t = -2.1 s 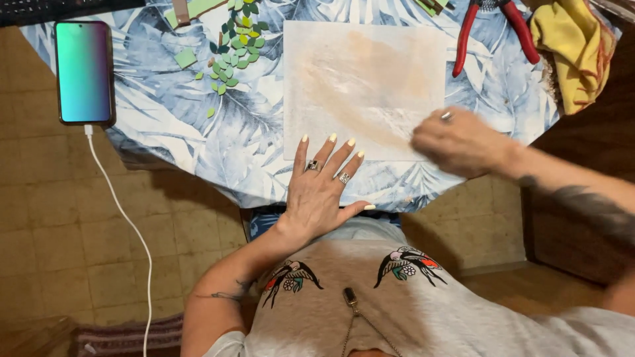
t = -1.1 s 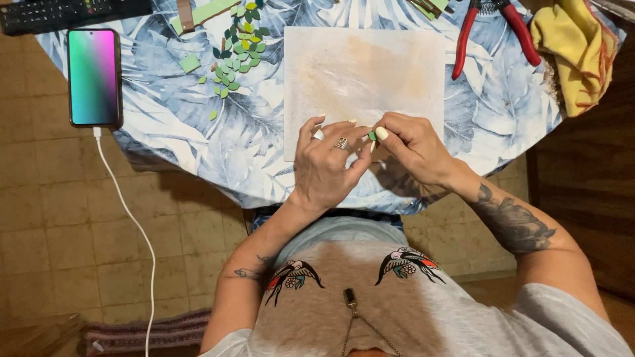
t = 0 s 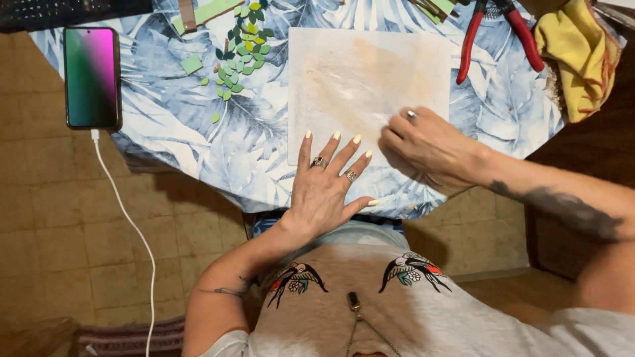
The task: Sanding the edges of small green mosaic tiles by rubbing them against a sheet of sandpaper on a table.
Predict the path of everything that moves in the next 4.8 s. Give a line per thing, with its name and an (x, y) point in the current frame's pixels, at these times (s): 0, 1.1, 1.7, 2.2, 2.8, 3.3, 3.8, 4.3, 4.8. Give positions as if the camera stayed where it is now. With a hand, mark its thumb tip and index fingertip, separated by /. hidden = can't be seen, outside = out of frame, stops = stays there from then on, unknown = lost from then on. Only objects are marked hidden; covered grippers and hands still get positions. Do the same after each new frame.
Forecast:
small green leaf-shaped mosaic tile: hidden (384, 128) (379, 134) (375, 139) (374, 139) (372, 141) (373, 145) (374, 148) (371, 151)
left hand: (377, 201)/(369, 156) (379, 149)/(377, 109) (380, 129)/(388, 125) (369, 142)/(377, 120) (371, 149)/(377, 124) (371, 153)/(378, 126) (372, 161)/(383, 137) (373, 161)/(378, 134) (373, 161)/(377, 134)
right hand: (389, 143)/(386, 137) (389, 126)/(380, 134) (382, 126)/(379, 141) (380, 133)/(373, 146) (378, 138)/(369, 144) (380, 141)/(368, 149) (373, 145)/(372, 156) (399, 134)/(371, 154) (381, 146)/(369, 159)

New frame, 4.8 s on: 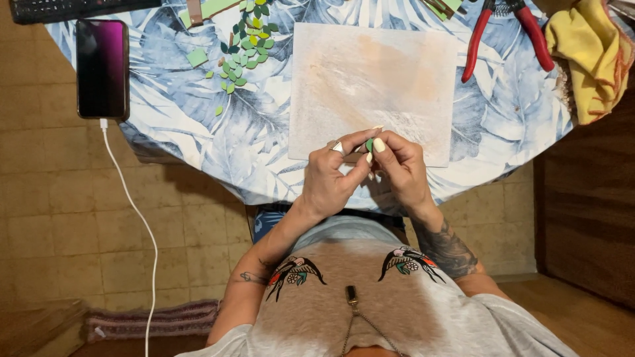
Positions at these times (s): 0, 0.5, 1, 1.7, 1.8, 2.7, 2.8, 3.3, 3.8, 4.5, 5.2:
small green leaf-shaped mosaic tile: (369, 145) hidden hidden (374, 132) (374, 132) (369, 139) (369, 140) (371, 144) (369, 143) (368, 147) (365, 148)
left hand: (370, 155)/(375, 127) (355, 178)/(356, 155) (355, 184)/(353, 157) (367, 159)/(371, 124) (369, 156)/(374, 121) (363, 155)/(373, 123) (366, 154)/(376, 125) (366, 150)/(376, 130) (368, 154)/(371, 131) stops
right hand: (379, 140)/(368, 153) (338, 107)/(348, 105) (349, 140)/(356, 134) (377, 130)/(365, 145) (378, 127)/(369, 142) (372, 134)/(368, 157) (357, 136)/(361, 157) (386, 133)/(364, 153) (395, 129)/(368, 153) (375, 141)/(365, 158) (373, 143)/(362, 158)

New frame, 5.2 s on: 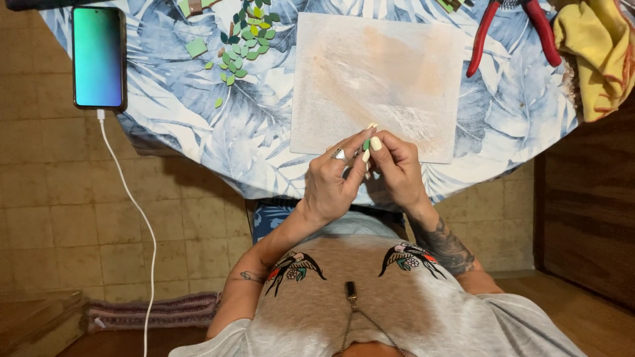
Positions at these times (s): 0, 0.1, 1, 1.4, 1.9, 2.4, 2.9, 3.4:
small green leaf-shaped mosaic tile: (366, 145) (365, 144) (359, 137) (357, 134) (354, 135) (358, 144) stops
left hand: (365, 153)/(372, 126) (364, 154)/(370, 128) (358, 178)/(353, 148) (355, 151)/(358, 119) (353, 149)/(358, 121) (353, 150)/(362, 130) (351, 151)/(362, 133) (347, 151)/(359, 130)
right hand: (374, 140)/(363, 155) (370, 138)/(362, 153) (457, 142)/(450, 137) (360, 128)/(356, 148) (363, 128)/(359, 154) (362, 130)/(361, 161) (369, 131)/(355, 153) (370, 134)/(357, 157)

